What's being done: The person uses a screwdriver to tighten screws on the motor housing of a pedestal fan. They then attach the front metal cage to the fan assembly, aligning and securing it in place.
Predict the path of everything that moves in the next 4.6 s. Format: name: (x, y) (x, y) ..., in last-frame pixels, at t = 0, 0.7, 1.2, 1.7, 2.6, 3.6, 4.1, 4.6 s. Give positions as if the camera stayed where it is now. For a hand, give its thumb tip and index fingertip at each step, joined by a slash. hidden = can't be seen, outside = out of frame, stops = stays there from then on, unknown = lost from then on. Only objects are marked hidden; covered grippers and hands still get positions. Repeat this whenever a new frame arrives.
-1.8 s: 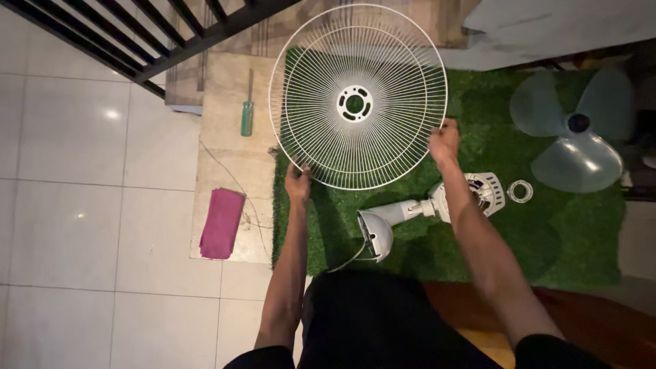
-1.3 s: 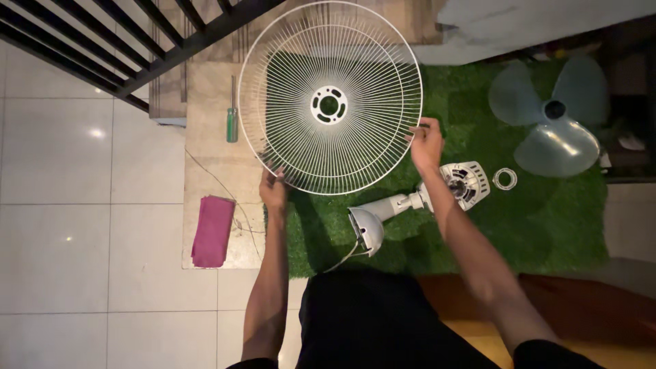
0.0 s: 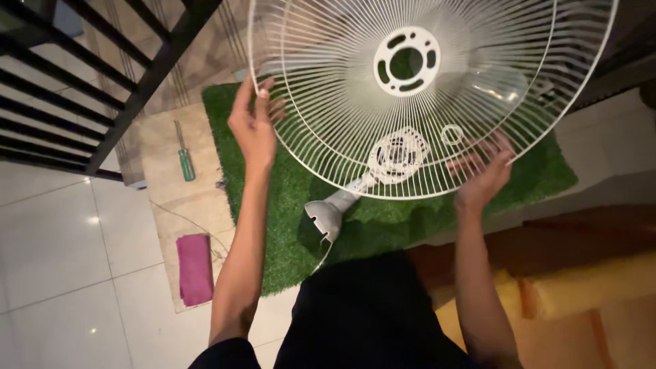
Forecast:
white wire fan cage: (406, 63) (417, 116) (416, 123) (412, 134) (411, 144) (409, 141) (411, 142) (410, 152)
left hand: (262, 90)/(254, 68) (309, 110)/(307, 91) (314, 105)/(315, 85) (313, 89)/(318, 73) (315, 104)/(319, 90) (314, 116)/(315, 100) (318, 111)/(320, 95) (317, 117)/(322, 101)
right hand: (511, 154)/(495, 130) (487, 195)/(475, 180) (475, 200)/(466, 189) (472, 216)/(463, 205) (476, 216)/(463, 209) (462, 217)/(461, 204) (457, 222)/(459, 208) (461, 229)/(455, 218)

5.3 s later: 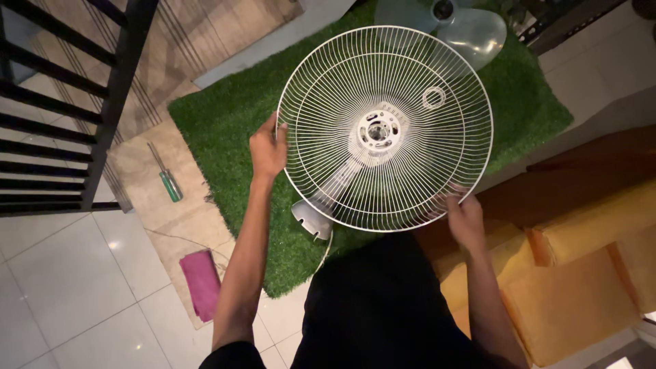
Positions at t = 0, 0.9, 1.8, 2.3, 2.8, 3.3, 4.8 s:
white fan motor body with stand: (350, 169) (350, 169) (350, 169) (350, 169) (347, 179) (347, 183) (347, 174)
left hand: (282, 124)/(277, 108) (274, 115)/(272, 99) (278, 117)/(274, 100) (325, 242)/(287, 196) (324, 226)/(284, 196) (312, 217)/(283, 198) (290, 192)/(284, 179)
right hand: (450, 194)/(447, 184) (438, 205)/(440, 192) (370, 153)/(358, 123) (375, 147)/(367, 133) (376, 141)/(368, 135) (375, 138)/(372, 128) (382, 144)/(378, 132)

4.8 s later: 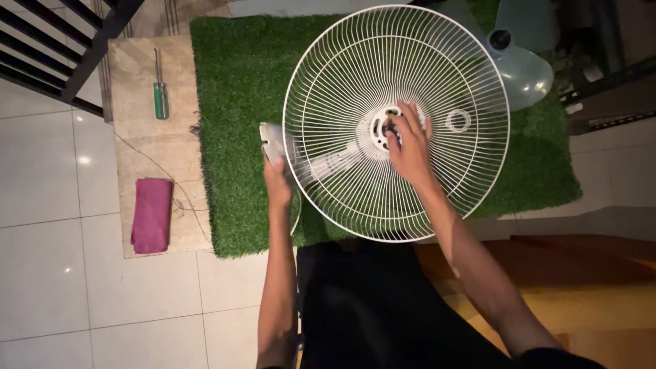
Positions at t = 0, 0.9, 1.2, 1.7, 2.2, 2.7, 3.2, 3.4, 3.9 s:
white wire fan cage: (392, 128) (394, 125) (396, 128) (398, 120) stops
left hand: (278, 157)/(276, 141) (284, 166)/(275, 144) (281, 172)/(268, 140) (301, 189)/(273, 150) (290, 174)/(271, 137) (292, 161)/(272, 137) (292, 159)/(273, 135) (294, 161)/(273, 135) (301, 164)/(268, 136)
right hand: (389, 134)/(389, 120) (469, 84)/(485, 53) (500, 83)/(497, 65) (513, 93)/(508, 73) (517, 87)/(511, 69) (515, 86)/(517, 68) (514, 93)/(518, 75) (501, 98)/(510, 77) (418, 111)/(415, 91)

